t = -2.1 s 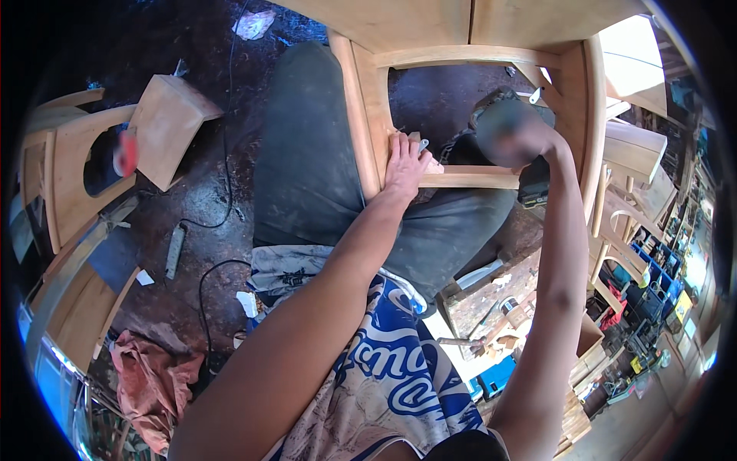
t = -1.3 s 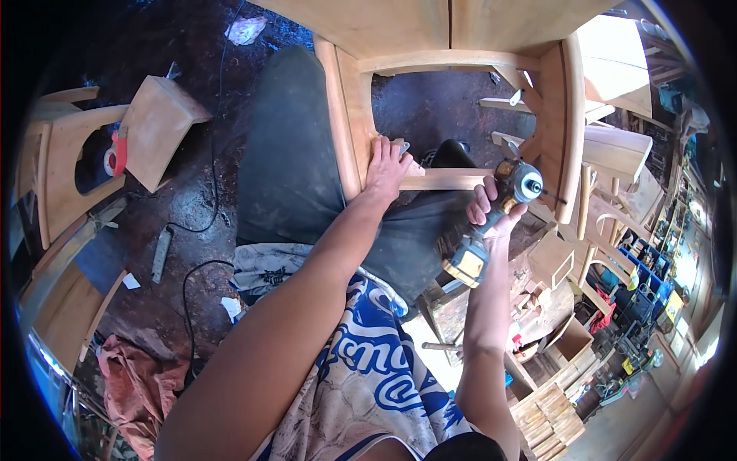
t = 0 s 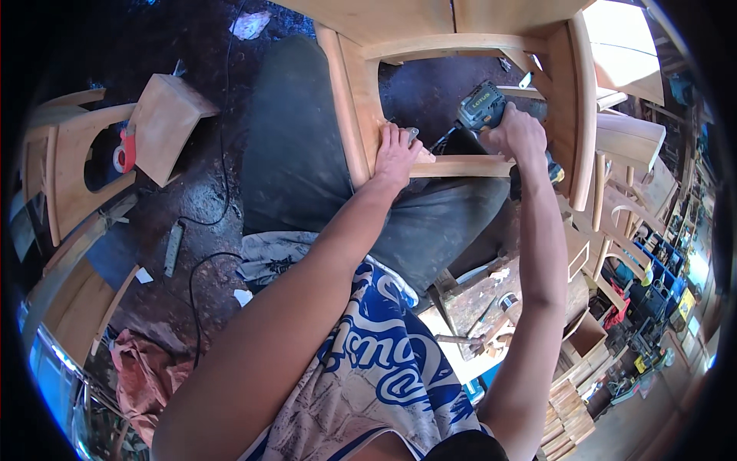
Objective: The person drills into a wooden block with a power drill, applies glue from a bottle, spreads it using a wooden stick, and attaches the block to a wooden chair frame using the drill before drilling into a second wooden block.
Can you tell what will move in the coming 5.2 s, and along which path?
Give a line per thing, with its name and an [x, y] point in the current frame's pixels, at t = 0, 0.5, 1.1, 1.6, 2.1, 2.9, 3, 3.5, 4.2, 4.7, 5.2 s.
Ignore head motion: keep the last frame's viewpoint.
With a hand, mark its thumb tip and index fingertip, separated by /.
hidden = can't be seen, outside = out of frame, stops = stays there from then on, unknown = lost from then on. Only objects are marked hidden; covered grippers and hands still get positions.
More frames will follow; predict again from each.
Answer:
black and yellow cordless drill: [497, 121] [490, 109] [487, 107] [476, 99] [473, 95] [474, 99] [474, 100] [473, 100] [467, 96] [468, 99] [461, 101]
right hand: [488, 134]/[508, 119] [490, 126]/[503, 107] [488, 124]/[501, 106] [482, 119]/[489, 105] [478, 114]/[482, 102] [486, 119]/[488, 103] [486, 120]/[488, 103] [482, 119]/[486, 102] [477, 116]/[480, 102] [479, 119]/[479, 107] [477, 115]/[473, 107]

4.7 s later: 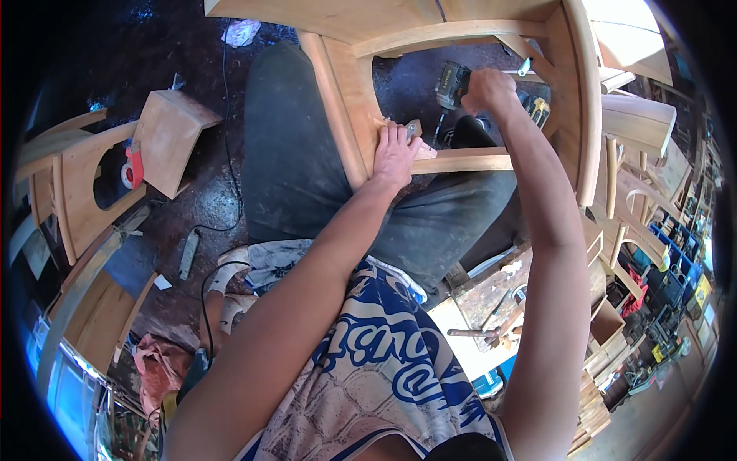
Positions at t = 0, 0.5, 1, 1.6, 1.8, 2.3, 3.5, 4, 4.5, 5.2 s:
black and yellow cordless drill: [465, 89] [458, 91] [501, 79] [482, 110] [487, 106] [489, 108] [473, 102] [470, 102] [468, 104] [495, 99]
right hand: [478, 109]/[477, 96] [476, 104]/[472, 96] [505, 106]/[501, 83] [484, 130]/[482, 131] [489, 124]/[484, 127] [491, 125]/[486, 127] [477, 119]/[476, 120] [476, 121]/[474, 123] [475, 123]/[474, 126] [500, 122]/[500, 121]

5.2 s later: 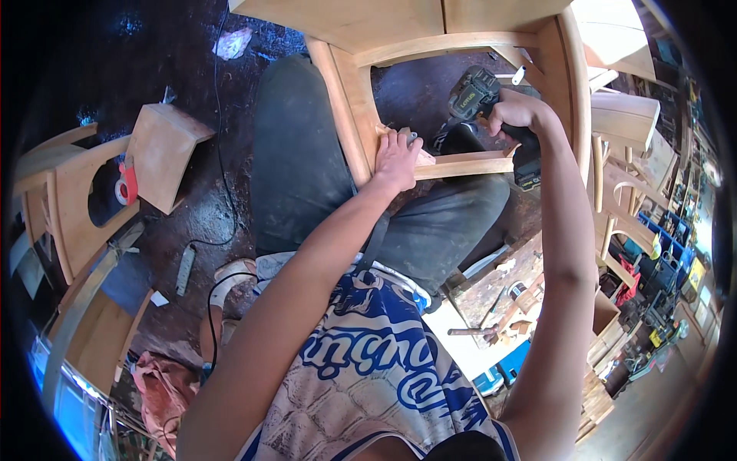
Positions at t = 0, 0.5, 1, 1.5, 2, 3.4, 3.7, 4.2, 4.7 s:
black and yellow cordless drill: [489, 109] [498, 124] [456, 108] [468, 119] [466, 127] [461, 130] [460, 131] [459, 125] [462, 135]
left hand: [406, 173]/[414, 142] [399, 136]/[408, 129] [413, 92]/[414, 90] [378, 134]/[381, 128] [380, 139]/[378, 133] [419, 111]/[418, 111] [418, 113]/[416, 113] [440, 80]/[438, 95] [456, 85]/[443, 97]
right hand: [494, 132]/[494, 130] [495, 144]/[497, 142] [446, 118]/[446, 118] [451, 118]/[451, 121] [453, 124]/[451, 127] [446, 125]/[448, 132] [444, 126]/[447, 133] [441, 121]/[442, 126] [438, 124]/[440, 128]

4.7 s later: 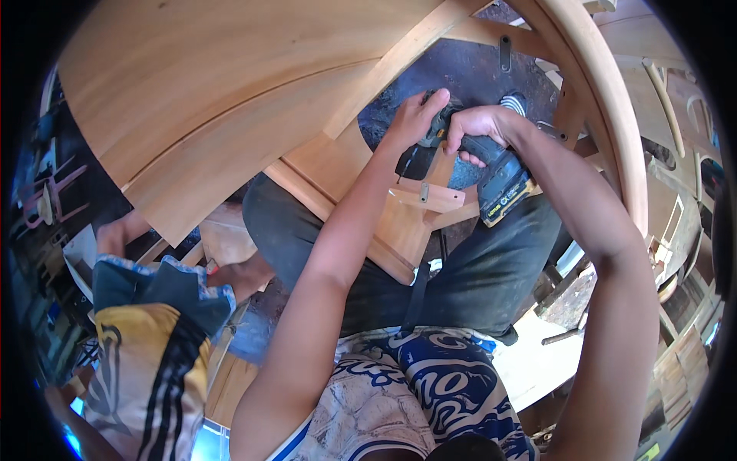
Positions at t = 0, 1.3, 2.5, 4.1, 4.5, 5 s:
black and yellow cordless drill: [481, 150] [478, 148] [476, 155] [470, 131] stops
left hand: [445, 90]/[445, 106] [449, 102]/[448, 114] [446, 91]/[446, 98] [451, 87]/[461, 97] [451, 86]/[458, 97] [441, 87]/[452, 99]
right hand: [448, 151]/[453, 152] [452, 160]/[456, 160] [454, 152]/[459, 152] [494, 141]/[503, 136] [497, 135]/[495, 107] [490, 125]/[485, 106]

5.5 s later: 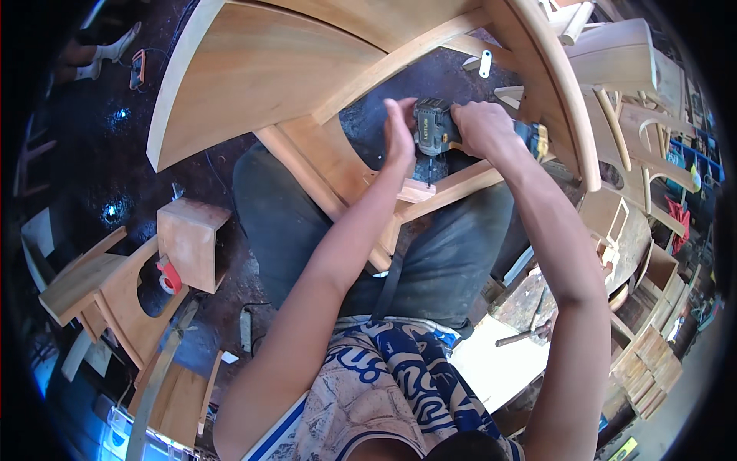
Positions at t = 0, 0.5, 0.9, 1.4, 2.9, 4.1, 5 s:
black and yellow cordless drill: [455, 128] [572, 321] [546, 327] [549, 333] stops
left hand: [386, 98]/[414, 98] [388, 136]/[380, 129] [379, 151]/[375, 146] [420, 174]/[405, 144] [400, 258]/[392, 240] [278, 351]/[273, 346] [419, 234]/[422, 222]
right hand: [471, 138]/[464, 121] [555, 294]/[566, 296] [547, 311]/[544, 321] [502, 302]/[510, 301] outside [479, 203]/[488, 196] [503, 186]/[517, 178]

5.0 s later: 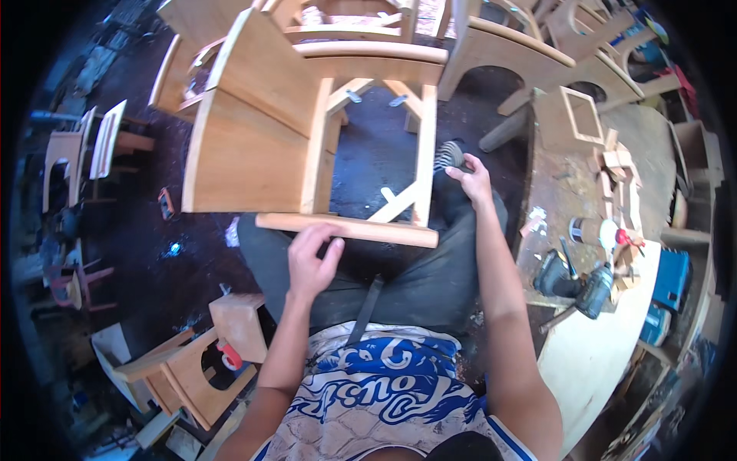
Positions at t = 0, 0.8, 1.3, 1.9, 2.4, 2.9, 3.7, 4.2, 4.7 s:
wooden chair frame: [317, 141] [317, 141] [317, 141] [310, 148] [285, 148] [297, 145] stops
wooden corner block with metal tab: hidden hidden hidden [628, 245] [628, 245] [631, 238] [652, 227] [538, 280] [473, 319]
left hand: [335, 241]/[333, 230] [343, 201]/[338, 194] [336, 193]/[330, 187] [204, 150]/[196, 112] [179, 156]/[171, 140] [259, 184]/[263, 167] [389, 253]/[394, 249] [485, 289]/[498, 236] [445, 316]/[480, 299]
right hand: [447, 168]/[464, 154] [529, 174]/[543, 180] [491, 192]/[484, 201] [414, 214]/[409, 211] [538, 268]/[535, 250] [621, 248]/[624, 247] [646, 252]/[657, 247] [547, 317]/[541, 294] [485, 309]/[463, 316]

